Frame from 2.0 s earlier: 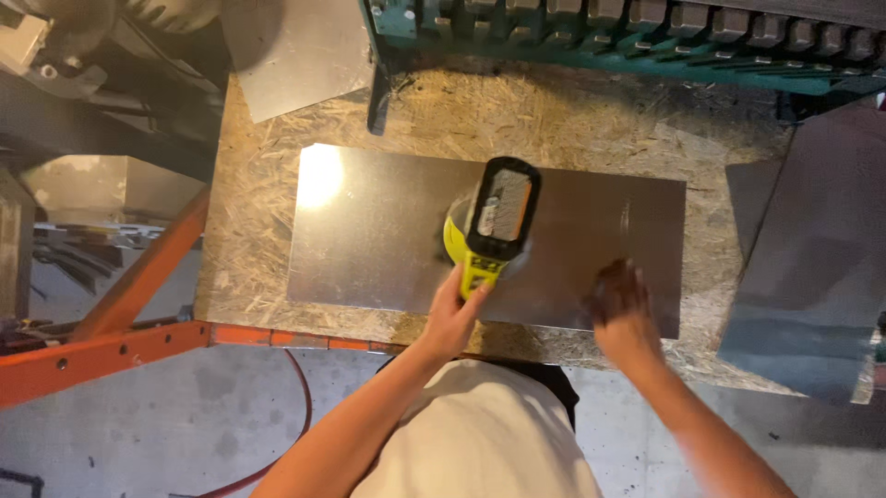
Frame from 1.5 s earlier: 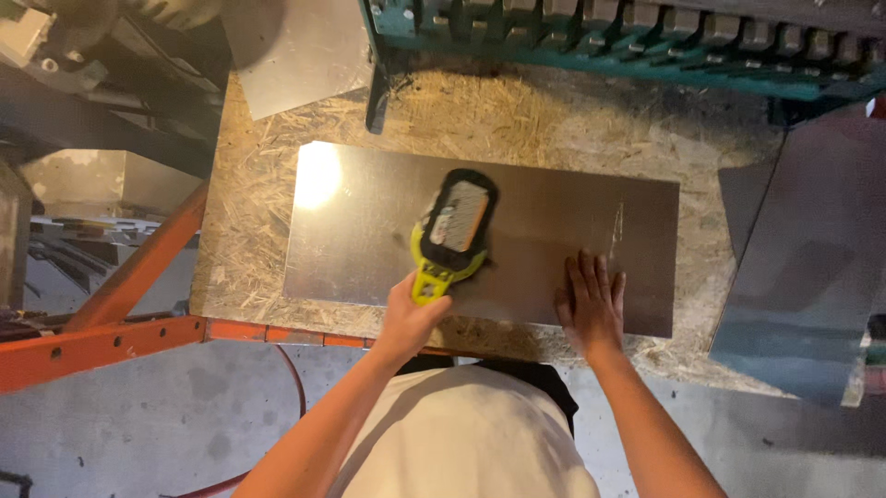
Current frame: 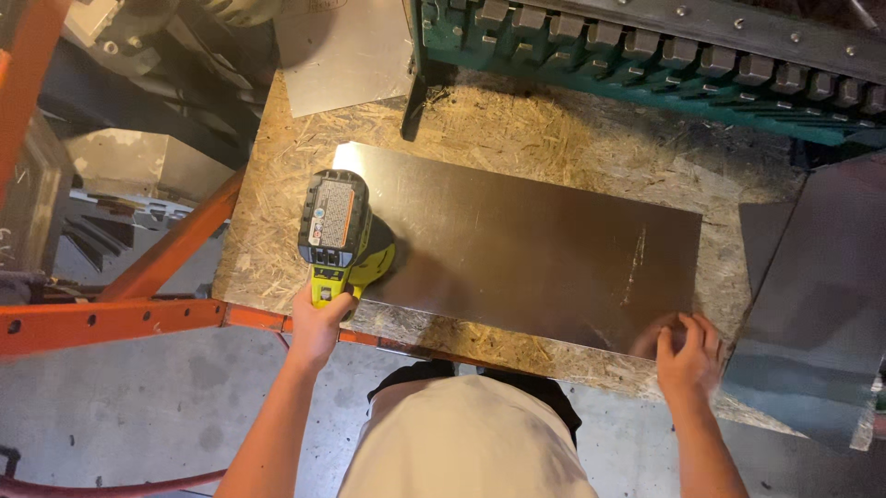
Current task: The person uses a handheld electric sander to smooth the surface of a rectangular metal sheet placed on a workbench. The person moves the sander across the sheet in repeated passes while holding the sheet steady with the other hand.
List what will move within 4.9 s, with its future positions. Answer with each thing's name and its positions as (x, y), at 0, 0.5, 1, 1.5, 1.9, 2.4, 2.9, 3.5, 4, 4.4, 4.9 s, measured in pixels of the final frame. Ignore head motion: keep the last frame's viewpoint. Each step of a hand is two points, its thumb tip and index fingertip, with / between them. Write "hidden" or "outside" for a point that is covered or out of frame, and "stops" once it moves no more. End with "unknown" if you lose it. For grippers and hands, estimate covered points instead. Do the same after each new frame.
yellow-green and black cordless sander: (341, 238) (360, 214) (353, 175) (381, 163) (402, 172) (406, 201) (398, 240) (412, 266) (429, 264) (448, 241) (457, 207)
left hand: (356, 303)/(346, 294) (368, 277)/(355, 278) (366, 237)/(352, 233) (388, 228)/(382, 220) (406, 237)/(400, 229) (410, 265)/(402, 255) (401, 307)/(395, 295) (418, 334)/(408, 318) (427, 334)/(421, 320) (443, 309)/(439, 299) (461, 274)/(450, 266)

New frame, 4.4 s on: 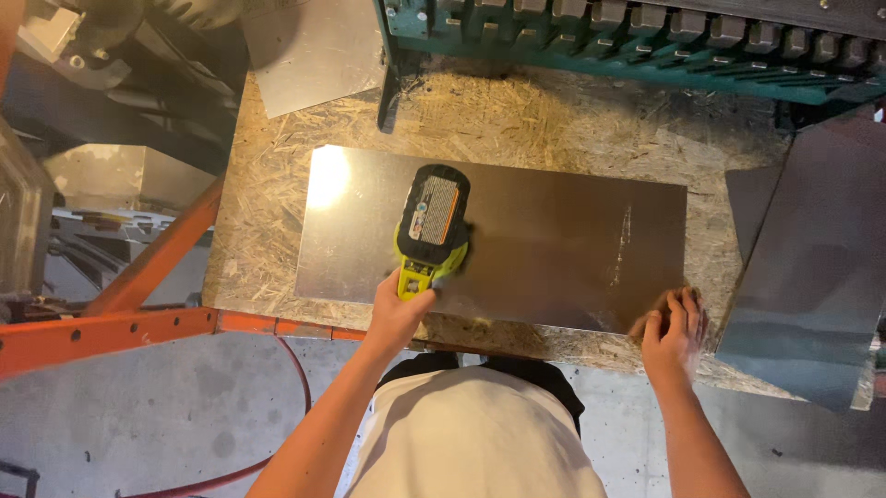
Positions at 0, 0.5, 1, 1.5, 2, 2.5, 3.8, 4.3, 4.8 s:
yellow-green and black cordless sander: (432, 232) (437, 198) (456, 178) (479, 171) (497, 201) (492, 241) (501, 275) (509, 269) (540, 262)
left hand: (432, 300)/(427, 291) (446, 264)/(435, 257) (464, 247)/(451, 234) (483, 240)/(473, 228) (498, 265)/(489, 251) (487, 307)/(484, 296) (491, 340)/(479, 336) (499, 337)/(494, 329) (534, 330)/(530, 320)
right hand: (657, 313)/(670, 296) (656, 312)/(669, 293) (634, 316)/(669, 293) stops

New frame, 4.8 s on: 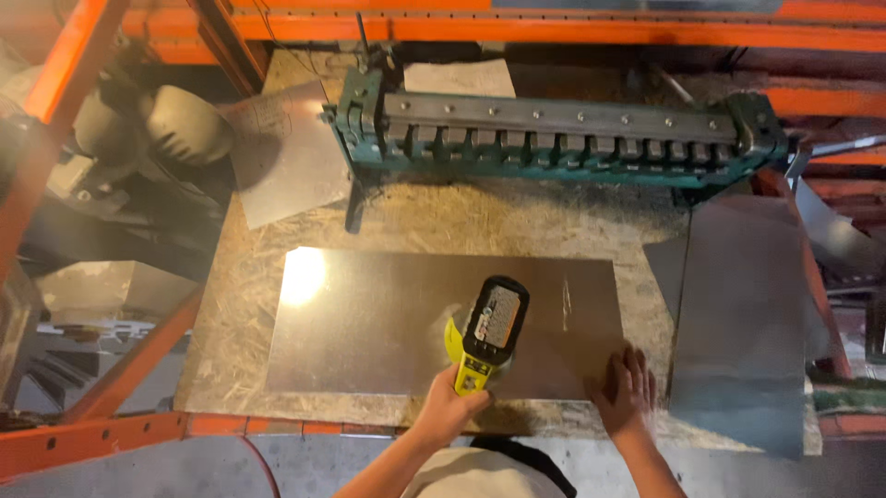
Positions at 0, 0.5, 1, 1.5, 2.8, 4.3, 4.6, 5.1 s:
yellow-green and black cordless sander: (487, 335) (495, 329) (490, 334) (514, 314) (528, 299) (551, 277) (563, 261) (586, 273)
left hand: (488, 400)/(484, 391) (494, 393)/(491, 384) (485, 400)/(480, 392) (520, 378)/(516, 371) (526, 359)/(523, 350) (561, 334)/(548, 323) (572, 315)/(561, 304) (589, 330)/(577, 318)
right hand: (590, 381)/(615, 351) (587, 381)/(617, 349) (588, 380)/(618, 350) (587, 382)/(618, 351) (597, 380)/(609, 354) (611, 383)/(608, 359) stops

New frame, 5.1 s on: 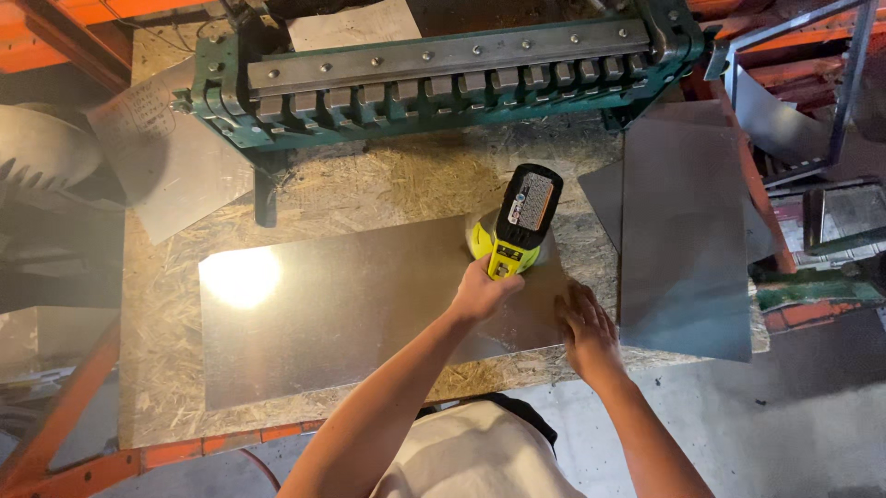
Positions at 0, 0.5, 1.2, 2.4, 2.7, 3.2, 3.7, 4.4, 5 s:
yellow-green and black cordless sander: (515, 224) (517, 269) (521, 297) (544, 205) (550, 225) (561, 276) (562, 292) (517, 234) (488, 218)
left hand: (526, 283)/(513, 273) (521, 329)/(514, 315) (520, 364)/(514, 350) (553, 264)/(541, 254) (553, 286)/(541, 276) (565, 341)/(555, 328) (567, 358)/(556, 339) (527, 292)/(515, 281) (502, 275)/(491, 266)
right hand: (562, 328)/(554, 297) (560, 323)/(566, 300) (573, 318)/(564, 304) (570, 341)/(568, 324) (566, 334)/(570, 316) (562, 336)/(585, 322) (561, 337)/(581, 318) (563, 340)/(572, 321) (548, 330)/(557, 311)

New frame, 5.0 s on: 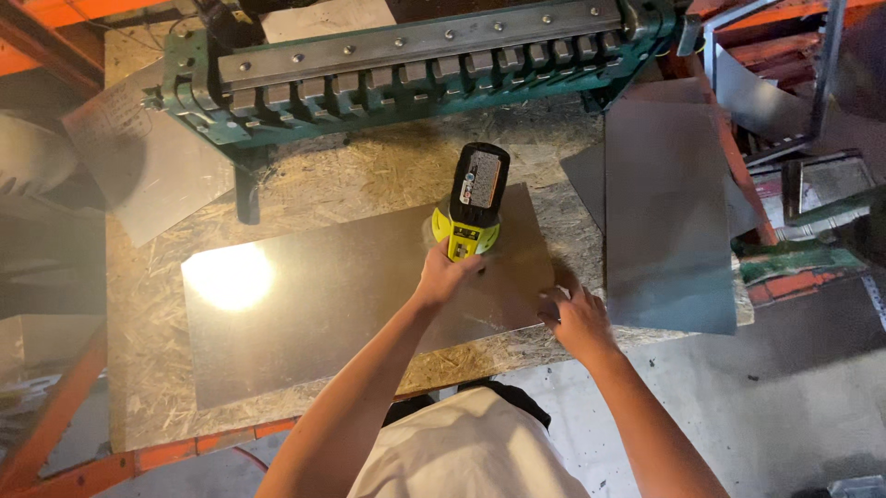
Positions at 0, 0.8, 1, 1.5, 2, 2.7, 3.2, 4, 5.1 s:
yellow-green and black cordless sander: (471, 205) (467, 279) (462, 295) (436, 307) (405, 256) (368, 227) (356, 263) (365, 324) (308, 266)
left hand: (488, 260)/(476, 252) (478, 344)/(471, 332) (470, 361)/(466, 350) (442, 373)/(441, 362) (423, 314)/(414, 308) (390, 281)/(378, 273) (378, 324)/(367, 316) (374, 391)/(361, 390) (335, 322)/(323, 317)

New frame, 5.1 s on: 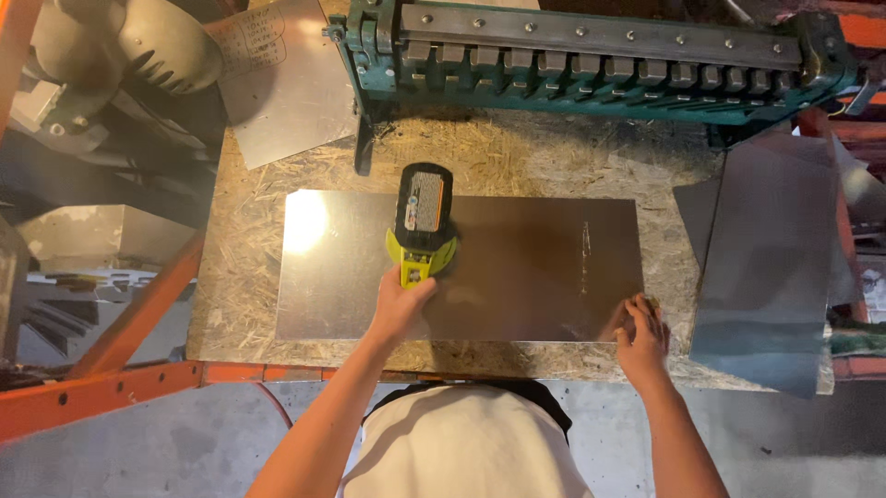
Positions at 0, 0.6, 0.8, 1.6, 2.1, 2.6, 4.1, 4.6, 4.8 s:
yellow-green and black cordless sander: (422, 225) (402, 195) (385, 197) (376, 263) (329, 301) (319, 268) (290, 239) (282, 286) (304, 287)
left hand: (435, 286)/(424, 278) (418, 255)/(404, 248) (403, 256)/(392, 252) (388, 327)/(378, 317) (351, 359)/(338, 358) (339, 328)/(323, 333) (317, 299)/(304, 293) (311, 346)/(292, 350) (328, 347)/(312, 346)

